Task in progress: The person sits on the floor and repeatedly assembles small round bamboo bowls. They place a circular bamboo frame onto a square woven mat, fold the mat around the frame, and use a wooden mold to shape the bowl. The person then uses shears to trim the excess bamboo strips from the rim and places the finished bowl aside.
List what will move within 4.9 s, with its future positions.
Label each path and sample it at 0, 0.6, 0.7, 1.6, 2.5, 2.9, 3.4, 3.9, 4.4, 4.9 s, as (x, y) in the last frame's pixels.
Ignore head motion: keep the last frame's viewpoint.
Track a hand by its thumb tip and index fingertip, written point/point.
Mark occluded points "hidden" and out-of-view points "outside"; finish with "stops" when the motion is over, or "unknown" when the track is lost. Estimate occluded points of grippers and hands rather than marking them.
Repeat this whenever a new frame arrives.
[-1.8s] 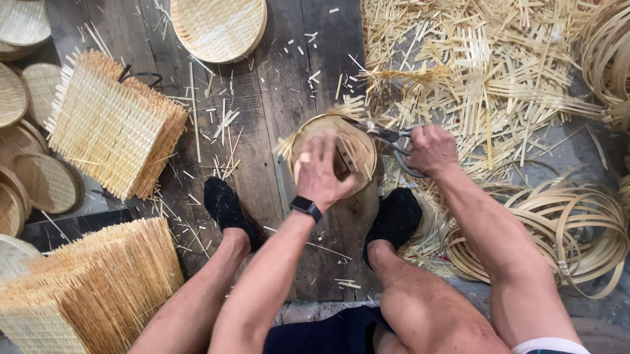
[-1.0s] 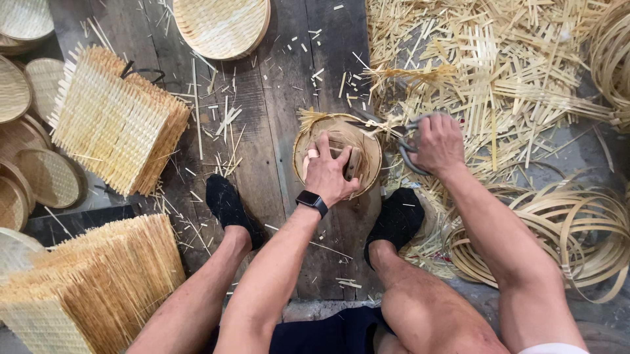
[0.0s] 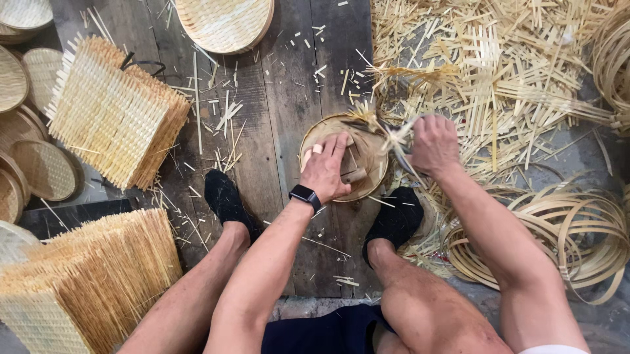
metal shears: (396, 140) (395, 135) (398, 136) (388, 131) (492, 141) (472, 125) (438, 137) stops
round wooden mold with handle: (345, 157) (345, 157) (343, 156) (343, 157) (339, 141) (339, 158) (341, 164) (344, 164) (344, 166) (350, 172)
round woven bamboo bowl: (344, 157) (343, 157) (341, 156) (341, 157) (339, 141) (339, 158) (343, 162) (345, 162) (345, 165) (350, 171)
left hand: (347, 187)/(342, 131) (358, 181)/(332, 128) (353, 183)/(334, 127) (340, 179)/(338, 134) (351, 149)/(307, 124) (349, 165)/(309, 144) (328, 131)/(321, 119) (337, 125)/(333, 119) (340, 123)/(336, 121) (311, 162)/(308, 160)
right hand: (402, 140)/(425, 129) (409, 139)/(424, 130) (420, 139)/(432, 141) (398, 145)/(419, 130) (471, 150)/(479, 149) (458, 131)/(481, 149) (359, 142)/(368, 112) (370, 137)/(380, 116) (373, 138)/(378, 137) (390, 171)/(389, 167)

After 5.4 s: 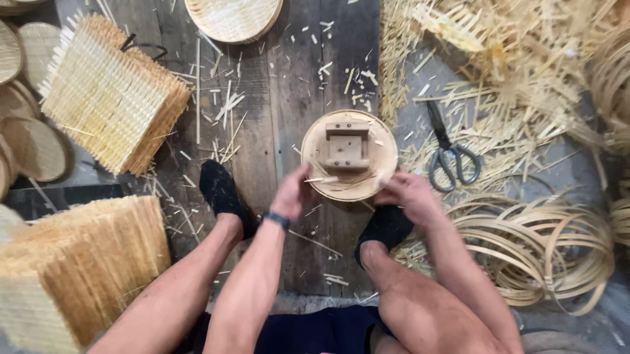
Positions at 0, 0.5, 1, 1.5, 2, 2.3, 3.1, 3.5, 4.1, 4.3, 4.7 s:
round wooden mold with handle: (348, 154) (343, 152) (348, 147) (363, 156) (370, 157) (447, 139) (438, 151) (436, 153) (438, 154) (396, 149) (340, 145)
round woven bamboo bowl: (348, 156) (341, 151) (338, 143) (358, 137) (327, 140) (313, 138) (273, 57) outside stops
left hand: (308, 167)/(317, 170) (326, 186)/(328, 189) (318, 181)/(312, 164) (352, 140)/(348, 129) (287, 121)/(298, 127) (274, 122)/(271, 118) (271, 111)/(279, 100) (242, 44)/(249, 34) (266, 63)/(260, 45) (327, 133)/(332, 131) (278, 136)/(278, 127)
right hand: (385, 177)/(384, 179) (369, 180)/(369, 183) (350, 196)/(400, 132) (344, 181)/(380, 136) (365, 187)/(398, 135) (423, 162)/(478, 129) (412, 165)/(447, 123) (412, 170)/(443, 125) (415, 170)/(445, 130) (412, 149)/(414, 118) (363, 150)/(359, 147)

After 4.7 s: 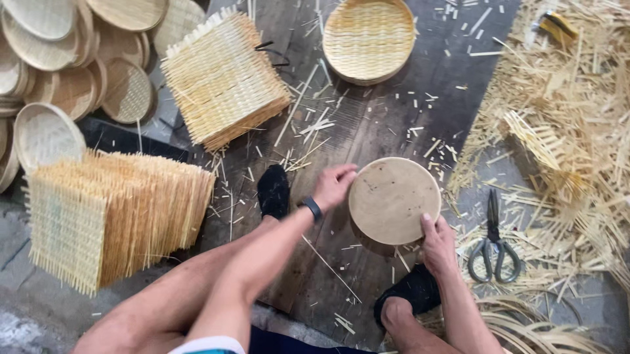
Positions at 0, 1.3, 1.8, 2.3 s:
square woven bamboo mat: (222, 79) (232, 106) (406, 202) (401, 194)
left hand: (355, 173)/(356, 165) (138, 55)/(144, 56) (376, 254)/(384, 248) (350, 183)/(346, 177)
right hand: (427, 216)/(419, 212) (436, 241)/(425, 241) (438, 221)/(438, 213) (434, 219)/(439, 211)

